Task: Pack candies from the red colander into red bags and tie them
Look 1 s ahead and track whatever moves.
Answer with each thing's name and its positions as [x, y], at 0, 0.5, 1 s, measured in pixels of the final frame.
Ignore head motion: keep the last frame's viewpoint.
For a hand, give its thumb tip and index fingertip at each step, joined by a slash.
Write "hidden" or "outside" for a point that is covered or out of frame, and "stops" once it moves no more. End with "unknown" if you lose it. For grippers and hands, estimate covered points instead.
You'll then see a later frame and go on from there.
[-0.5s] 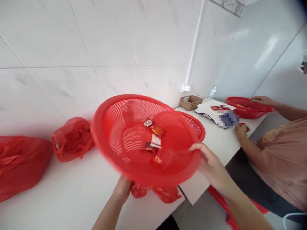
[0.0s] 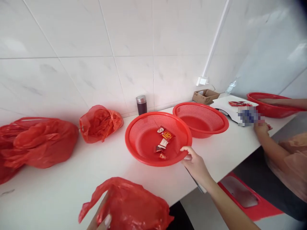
red plastic bag: [158, 181] [138, 190] [135, 185]
right hand: [180, 157]/[180, 150] outside/[124, 221] [163, 195]/[159, 194]

